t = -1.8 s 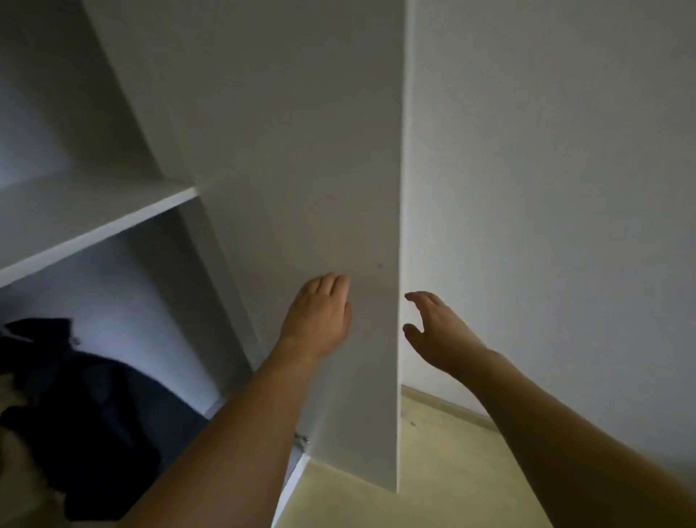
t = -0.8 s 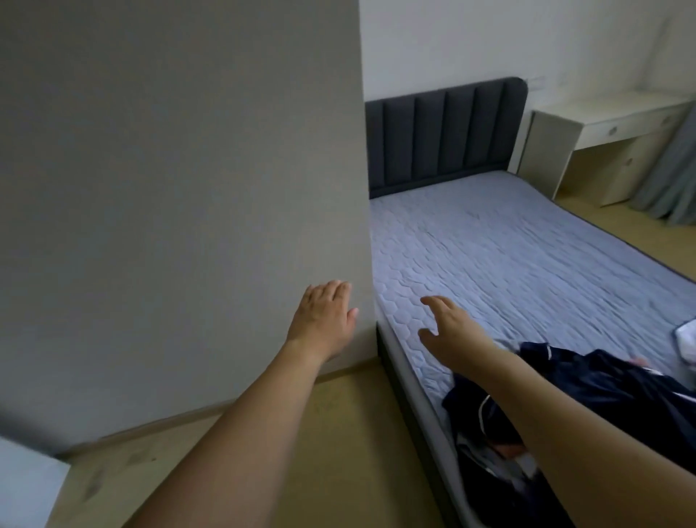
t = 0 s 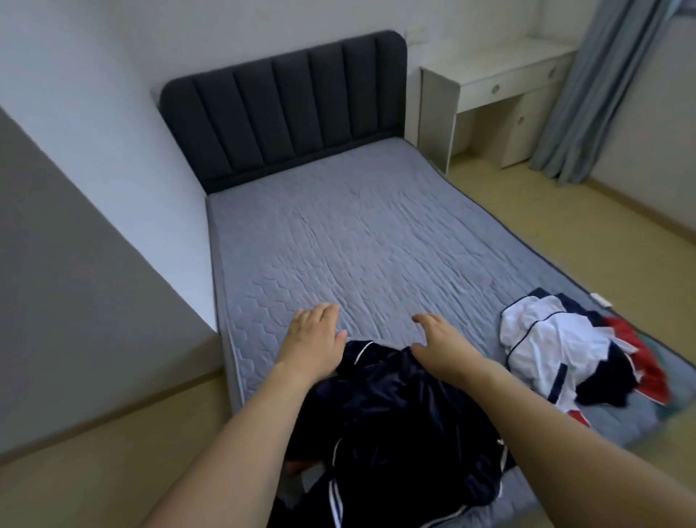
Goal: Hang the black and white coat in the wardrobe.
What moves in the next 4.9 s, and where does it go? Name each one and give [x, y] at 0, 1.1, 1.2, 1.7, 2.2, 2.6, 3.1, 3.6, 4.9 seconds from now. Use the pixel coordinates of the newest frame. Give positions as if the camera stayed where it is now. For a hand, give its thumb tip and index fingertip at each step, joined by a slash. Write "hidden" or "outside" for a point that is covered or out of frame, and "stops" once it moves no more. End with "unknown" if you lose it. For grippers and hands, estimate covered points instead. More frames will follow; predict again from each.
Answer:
black and white zip jacket: [549, 348] [558, 347] [565, 341] [610, 282] [543, 417] hidden hidden hidden hidden
left hand: [344, 328]/[335, 302] [547, 335]/[551, 340] [558, 320]/[557, 327] [637, 227]/[625, 224] outside/[672, 396] unknown
right hand: [412, 339]/[414, 312] [592, 341]/[593, 341] [595, 337]/[599, 336] [589, 214]/[586, 220] [425, 226]/[450, 214] unknown

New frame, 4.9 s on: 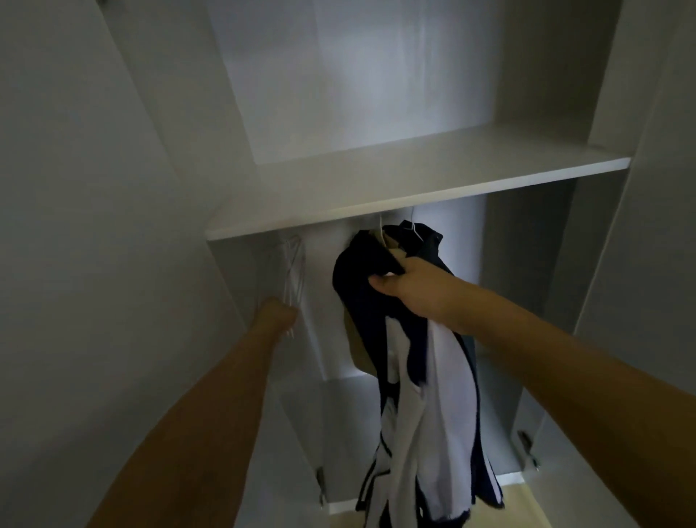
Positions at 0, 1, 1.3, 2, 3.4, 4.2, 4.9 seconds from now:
black and white zip jacket: [416, 376] [376, 339] [411, 369] [526, 403] [655, 398] outside outside
white wire hanger: [291, 285] [297, 275] [330, 312] [446, 397] [610, 202] [680, 202] outside
left hand: [293, 314]/[286, 320] [297, 277]/[304, 282] [314, 313]/[315, 330] [394, 425]/[434, 443] [548, 385]/[534, 381] [592, 389]/[549, 343] [691, 366]/[666, 325]
right hand: [371, 277]/[377, 284] [368, 270]/[379, 274] [407, 294]/[419, 297] [497, 252]/[525, 270] outside/[679, 171] outside outside

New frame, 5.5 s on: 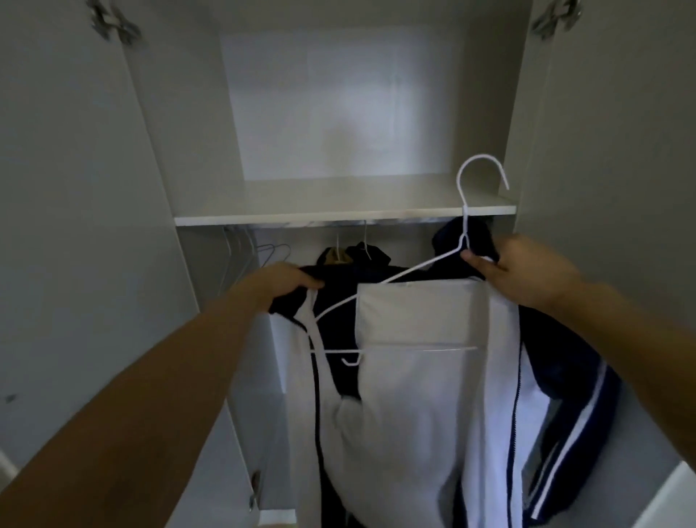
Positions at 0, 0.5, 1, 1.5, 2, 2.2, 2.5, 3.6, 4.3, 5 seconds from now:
black and white zip jacket: [435, 381] [412, 338] [432, 339] [432, 323] [415, 392] [394, 405] [413, 415] [430, 444] [439, 457] [450, 456]
white wire hanger: [440, 288] [425, 230] [447, 173] [478, 170] [477, 268] [465, 280] [457, 302] [473, 337] [492, 360] [511, 370]
left hand: [326, 289]/[317, 291] [357, 213]/[360, 208] [392, 181]/[380, 173] [380, 356]/[382, 362] [367, 294]/[370, 283] [392, 288]/[393, 283] [409, 300]/[410, 296] [381, 351]/[381, 341] [408, 333]/[405, 339] [461, 364]/[458, 354]
right hand: [463, 249]/[486, 270] [425, 231]/[430, 238] [437, 214]/[445, 224] [465, 202]/[472, 221] [474, 307]/[485, 267] [428, 349]/[456, 285] [402, 358]/[411, 327] [448, 367]/[456, 384] [459, 390]/[453, 391] [458, 402]/[466, 372]

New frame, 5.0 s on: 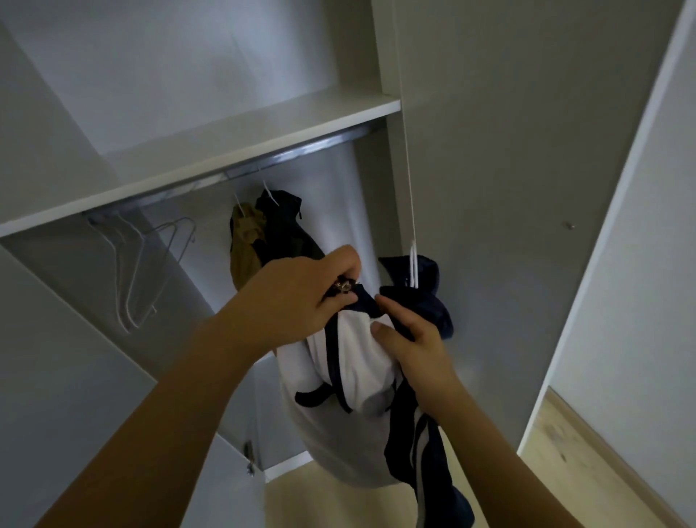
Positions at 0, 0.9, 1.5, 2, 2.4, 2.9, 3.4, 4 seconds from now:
black and white zip jacket: [370, 381] [385, 416] [382, 433] [381, 437] [386, 445] [396, 446] [422, 438] [401, 434]
white wire hanger: [414, 275] [396, 280] [375, 295] [371, 297] [368, 302] [387, 295] [432, 285] [438, 288]
left hand: [356, 289]/[350, 279] [341, 327]/[327, 329] [336, 332]/[335, 334] [329, 337]/[346, 320] [345, 351]/[345, 348] [357, 358]/[362, 354] [384, 404]/[384, 407] [349, 319]/[349, 333]
right hand: [371, 325]/[374, 293] [375, 327]/[366, 339] [367, 343]/[361, 360] [367, 350]/[355, 360] [364, 363]/[353, 371] [376, 351]/[365, 362] [404, 328]/[394, 339] [395, 332]/[401, 356]

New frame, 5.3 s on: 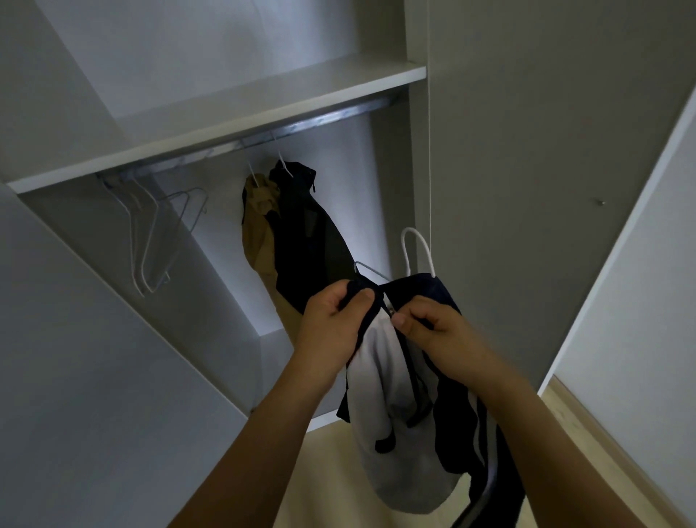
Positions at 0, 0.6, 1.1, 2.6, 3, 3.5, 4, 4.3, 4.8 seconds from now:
black and white zip jacket: [419, 392] [412, 392] [417, 367] [458, 361] [407, 343] [399, 336] [418, 351] [426, 359] [412, 319]
white wire hanger: [407, 270] [415, 261] [429, 240] [429, 233] [415, 241] [433, 234] [438, 246] [426, 258] [439, 184]
left hand: [366, 291]/[366, 308] [348, 285]/[353, 296] [385, 312]/[389, 299] [347, 298]/[345, 302] [273, 221]/[277, 225] [283, 166]/[286, 173] [275, 206]/[285, 217] [369, 210]/[366, 220] [403, 308]/[374, 310]
right hand: [393, 316]/[399, 334] [403, 307]/[408, 327] [412, 291]/[412, 308] [442, 260]/[449, 284] [413, 289]/[421, 304] [429, 291]/[439, 304] [433, 301]/[445, 317] [423, 306]/[437, 319] [411, 247]/[422, 272]

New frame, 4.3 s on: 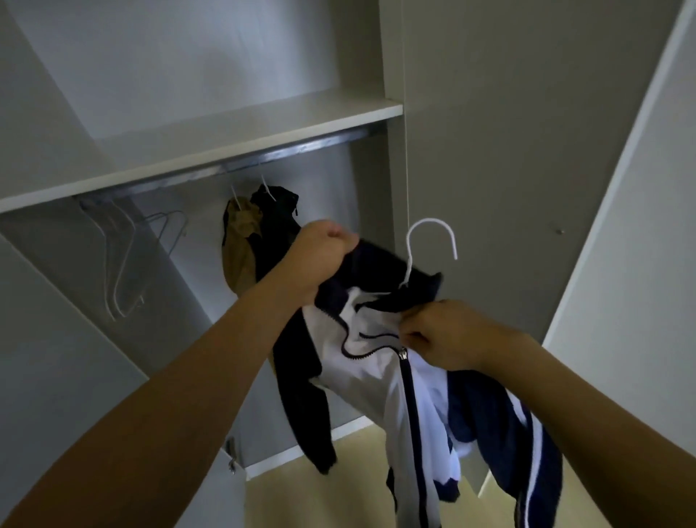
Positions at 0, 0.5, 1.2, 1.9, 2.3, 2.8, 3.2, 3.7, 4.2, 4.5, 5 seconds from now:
black and white zip jacket: [408, 381] [394, 342] [392, 371] [416, 378] [409, 392] [376, 372] [335, 358] [199, 425] [137, 405] [172, 322] [228, 267]
white wire hanger: [406, 283] [417, 215] [394, 211] [397, 244] [387, 259] [375, 263] [337, 248] [195, 302] [139, 267] [149, 226] [203, 190]
left hand: [352, 237]/[349, 247] [385, 331]/[357, 334] [377, 320]/[365, 336] [375, 355]/[352, 367] [340, 322]/[328, 300] [304, 313]/[304, 319] [254, 341]/[249, 355] [88, 455]/[118, 440] [98, 367]/[113, 365] [144, 300]/[160, 294] [215, 241]/[217, 238]
right hand: [404, 329]/[417, 342] [392, 273]/[403, 296] [377, 279]/[379, 289] [404, 263]/[404, 271] [392, 264]/[388, 280] [398, 302]/[406, 308] [374, 262]/[369, 263] [232, 324]/[243, 321] [167, 288]/[165, 285] [161, 226]/[162, 233] [210, 194]/[209, 203]

